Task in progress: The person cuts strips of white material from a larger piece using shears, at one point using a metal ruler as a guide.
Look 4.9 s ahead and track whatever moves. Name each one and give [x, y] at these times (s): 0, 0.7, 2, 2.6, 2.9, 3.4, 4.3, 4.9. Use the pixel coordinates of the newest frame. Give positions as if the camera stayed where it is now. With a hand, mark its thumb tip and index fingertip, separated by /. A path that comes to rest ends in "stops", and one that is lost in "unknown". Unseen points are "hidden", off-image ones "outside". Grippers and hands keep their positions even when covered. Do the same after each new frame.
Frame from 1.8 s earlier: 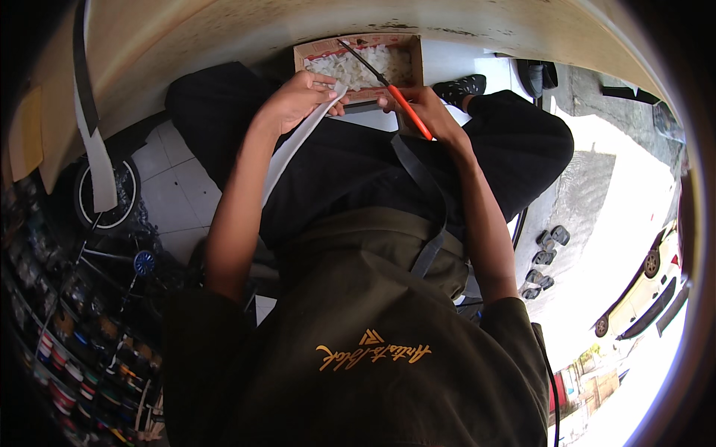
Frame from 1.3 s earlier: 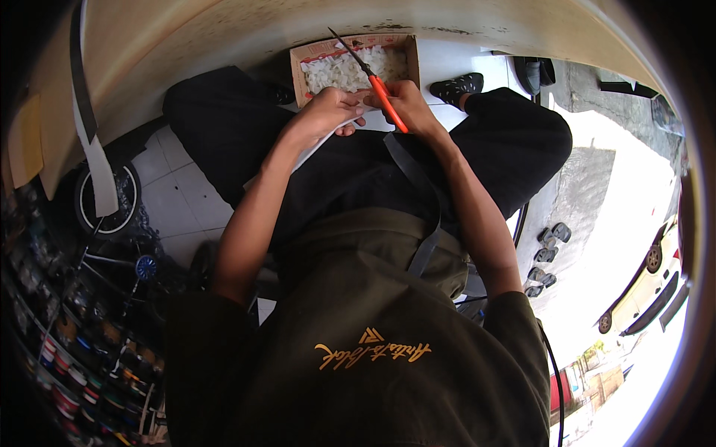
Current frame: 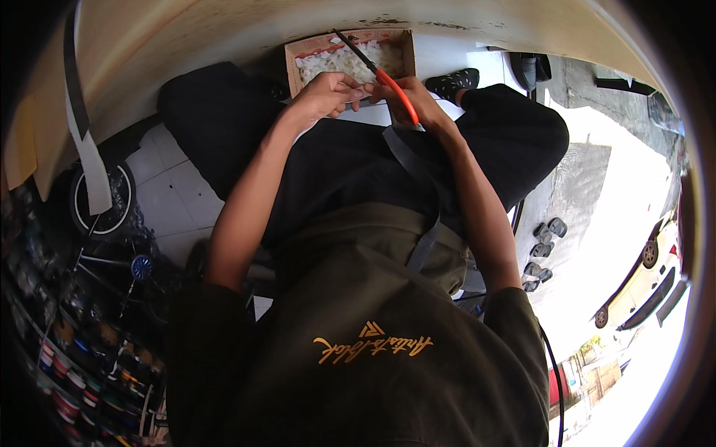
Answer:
orange-handled shears: [377, 73] [391, 84] [371, 76] [397, 99] [392, 100] [386, 100] [379, 72] [387, 99]
white strip of material: [319, 118] [299, 121] [316, 128] [302, 111] [304, 109] [306, 114] [338, 116] [309, 110]
left hand: [364, 93]/[360, 91] [336, 74]/[337, 79] [366, 104]/[363, 100] [333, 69]/[339, 77] [332, 67]/[339, 74] [341, 79]/[344, 84] [364, 107]/[362, 110] [339, 68]/[344, 72]
right hand: [376, 88]/[377, 102] [384, 95]/[396, 106] [368, 97]/[372, 105] [388, 118]/[407, 110] [385, 120]/[404, 109] [381, 117]/[408, 119] [370, 93]/[379, 99] [379, 117]/[403, 114]

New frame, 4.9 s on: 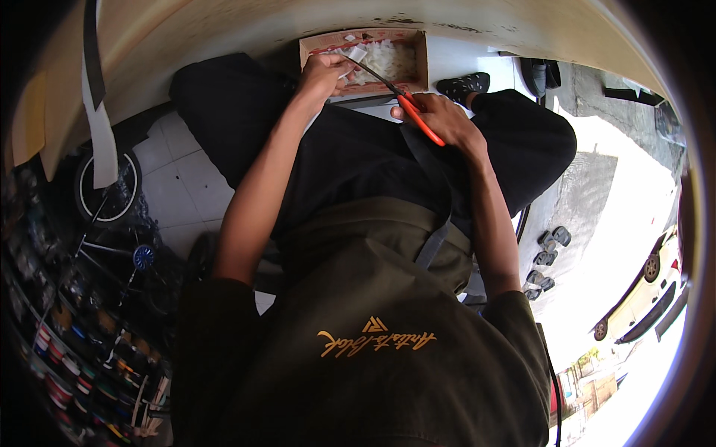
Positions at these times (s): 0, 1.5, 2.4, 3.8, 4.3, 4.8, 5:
orange-handled shears: [399, 96] [400, 78] [400, 85] [400, 69] [408, 92] [399, 87] [399, 87]
white strip of material: [322, 104] [326, 107] [333, 78] [365, 104] [345, 69] [350, 76] [351, 76]
left hand: [353, 64]/[358, 68] [365, 74]/[362, 81] [350, 53]/[352, 58] [384, 93]/[379, 97] [355, 56]/[358, 61] [366, 65]/[365, 73] [366, 66]/[365, 74]
right hand: [392, 113]/[415, 112] [394, 89]/[415, 105] [394, 97]/[409, 108] [394, 86]/[403, 96] [402, 108]/[417, 110] [392, 101]/[404, 105] [394, 99]/[403, 102]

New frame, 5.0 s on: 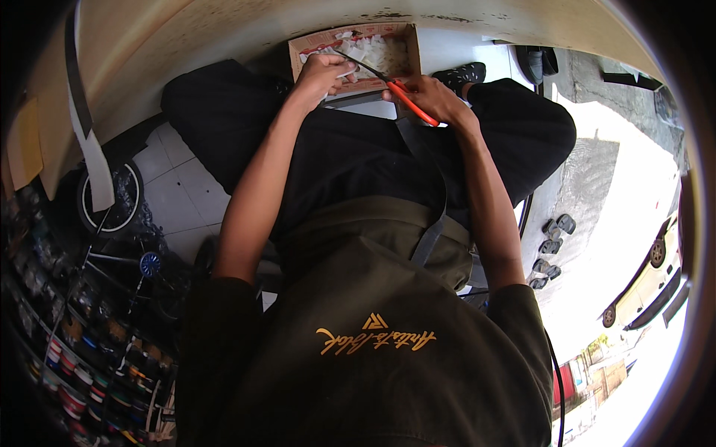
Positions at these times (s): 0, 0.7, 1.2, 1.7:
orange-handled shears: [389, 84] [390, 61] [404, 89] [398, 90]
white strip of material: [340, 76] [364, 92] [338, 62] [334, 56]
left hand: [354, 64]/[354, 72] [378, 86]/[373, 86] [346, 64]/[349, 72] [343, 58]/[347, 65]
right hand: [384, 97]/[395, 98] [387, 82]/[387, 92] [395, 100]/[413, 107] [390, 106]/[409, 107]

